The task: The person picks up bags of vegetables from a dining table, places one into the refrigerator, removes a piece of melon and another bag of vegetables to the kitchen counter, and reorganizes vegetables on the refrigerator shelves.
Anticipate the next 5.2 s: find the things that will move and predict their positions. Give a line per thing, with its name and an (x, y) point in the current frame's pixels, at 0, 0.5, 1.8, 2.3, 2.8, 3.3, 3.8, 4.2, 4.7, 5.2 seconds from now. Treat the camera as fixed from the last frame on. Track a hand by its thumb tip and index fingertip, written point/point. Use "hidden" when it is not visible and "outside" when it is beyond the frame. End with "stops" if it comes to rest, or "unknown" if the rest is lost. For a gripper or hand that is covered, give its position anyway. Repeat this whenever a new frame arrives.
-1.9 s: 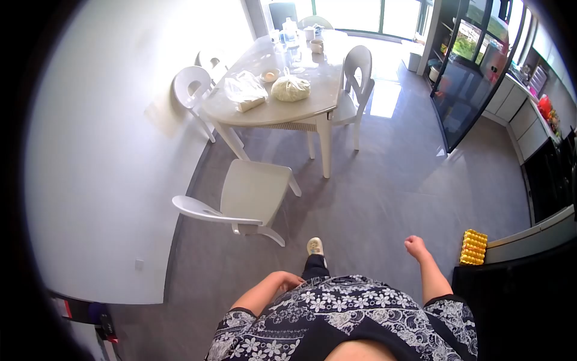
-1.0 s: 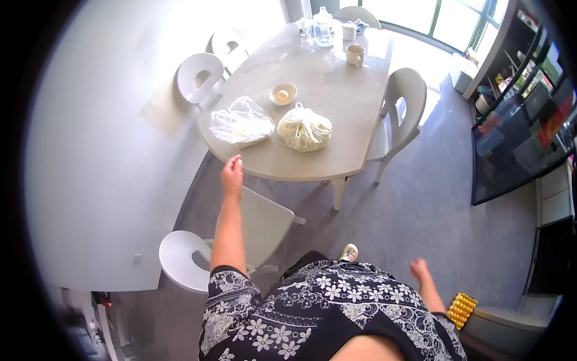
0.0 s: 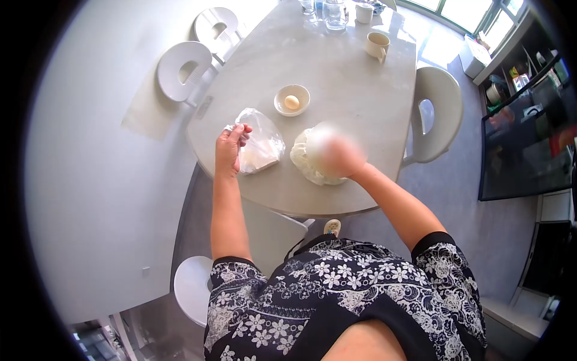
knotted plastic bag of bean sprouts: (316, 157) (331, 148) (429, 250) (444, 246) (503, 238) (542, 230) (559, 233) (565, 231) hidden hidden
thin plastic bag with a white block of tofu: (258, 143) (266, 134) (386, 219) (427, 193) (494, 203) (530, 208) hidden hidden hidden hidden
left hand: (241, 126)/(245, 127) (232, 126)/(247, 118) (406, 213)/(402, 210) (432, 218)/(451, 200) (502, 240)/(505, 237) (544, 231)/(543, 229) (564, 229)/(564, 228) (571, 226)/(570, 225) unknown
right hand: (324, 158)/(328, 146) (342, 147)/(343, 145) (441, 259)/(446, 258) (451, 261)/(456, 259) (507, 241)/(510, 235) (547, 232)/(548, 229) unknown

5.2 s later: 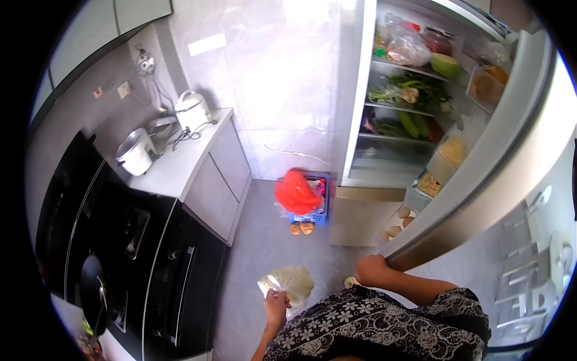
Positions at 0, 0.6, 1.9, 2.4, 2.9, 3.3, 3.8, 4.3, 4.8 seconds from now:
knotted plastic bag of bean sprouts: (288, 284) (325, 251) (413, 160) (438, 85) (421, 42) (407, 34) (398, 31) (371, 35) (372, 42)
upper refrigerator door: (478, 162) (515, 147) stops
left hand: (285, 293)/(282, 294) (320, 263)/(317, 265) (314, 261)/(311, 257) (317, 264)/(313, 261) (326, 264)/(321, 260) (332, 251)/(327, 247) (334, 245)/(328, 244) stops
right hand: (356, 273)/(365, 271) (321, 267)/(322, 260) (435, 142)/(435, 138) (462, 68)/(462, 66) (442, 29)/(442, 27) (433, 24)/(431, 24) (427, 16)/(427, 16) (388, 13)/(388, 13) (391, 35)/(392, 24)

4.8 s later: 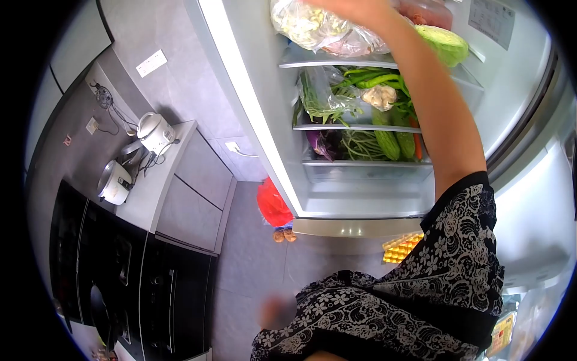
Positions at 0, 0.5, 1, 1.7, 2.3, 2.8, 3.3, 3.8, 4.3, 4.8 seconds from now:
knotted plastic bag of bean sprouts: (308, 23) (300, 8) (315, 13) stops
thin plastic bag with a white block of tofu: hidden hidden hidden hidden (247, 316) outside outside hidden outside hidden
left hand: (282, 299)/(273, 297) (290, 298)/(284, 293) (294, 300)/(290, 294) (293, 295)/(288, 292) (235, 324)/(237, 319) outside outside unknown
right hand: (311, 7)/outside (306, 34)/outside (458, 123)/(459, 120) (458, 117)/(449, 116) (284, 233)/(279, 227) (253, 318)/(254, 318) (277, 311)/(279, 308) (179, 340)/(181, 341) (257, 357)/(261, 356) outside

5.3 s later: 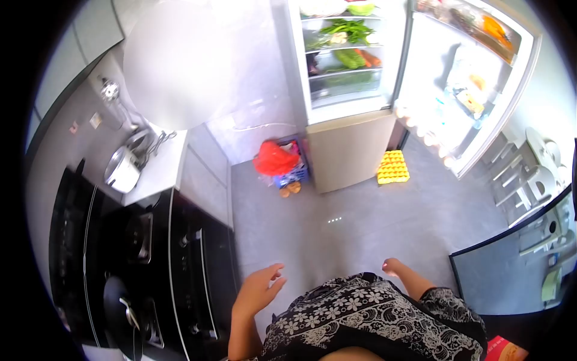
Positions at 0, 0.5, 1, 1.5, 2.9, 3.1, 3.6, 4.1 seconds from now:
left hand: (284, 281)/(281, 268) (318, 183)/(317, 176) (354, 72)/(357, 63) (375, 39)/(379, 31) (358, 29)/(357, 26) (366, 32)/(366, 27) (360, 39)/(362, 38) (363, 39)/(363, 37)
right hand: (383, 268)/(384, 270) (380, 224)/(378, 225) (377, 123)/(377, 124) (381, 45)/(384, 41) (376, 45)/(386, 37) (376, 46)/(386, 36) (373, 44)/(384, 35) (378, 49)/(392, 41)

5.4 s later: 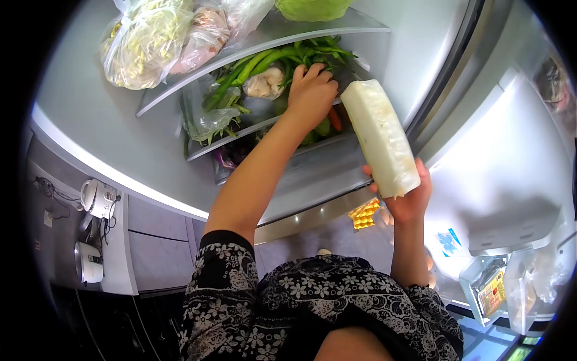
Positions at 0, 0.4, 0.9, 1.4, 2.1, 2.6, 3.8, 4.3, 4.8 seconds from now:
long pale piece of melon: (380, 138) (348, 157) (253, 263) outside outside hidden hidden hidden hidden
left hand: (330, 93)/(333, 86) (305, 143)/(294, 116) (258, 306)/(247, 257) outside unknown
right hand: (417, 158)/(389, 142) (388, 169)/(353, 167) (277, 256)/(267, 284) outside outside outside outside outside outside

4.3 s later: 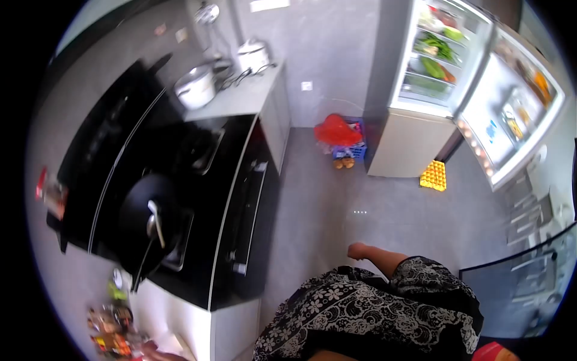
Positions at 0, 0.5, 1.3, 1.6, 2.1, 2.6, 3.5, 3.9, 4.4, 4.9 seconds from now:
pile of long green peppers: (435, 45) (435, 45) (435, 45) (435, 45) (435, 45) (435, 45) (435, 45) (435, 45) (435, 45) (449, 50)
left hand: (147, 347)/(146, 346) (313, 152)/(315, 165) (367, 80)/(367, 81) (392, 86)/(390, 82) (421, 82)/(419, 78) (442, 57)/(441, 54) (440, 42)/(437, 36) (437, 37)/(438, 32) (433, 42)/(429, 35) (438, 48)/(434, 43)
right hand: (350, 256)/(355, 259) (431, 266)/(431, 270) (422, 199)/(421, 203) (426, 161)/(425, 165) (439, 111)/(437, 111) (442, 113)/(440, 113) (447, 132)/(446, 133) (442, 131)/(441, 133) (448, 104)/(447, 103) (437, 44)/(435, 39)

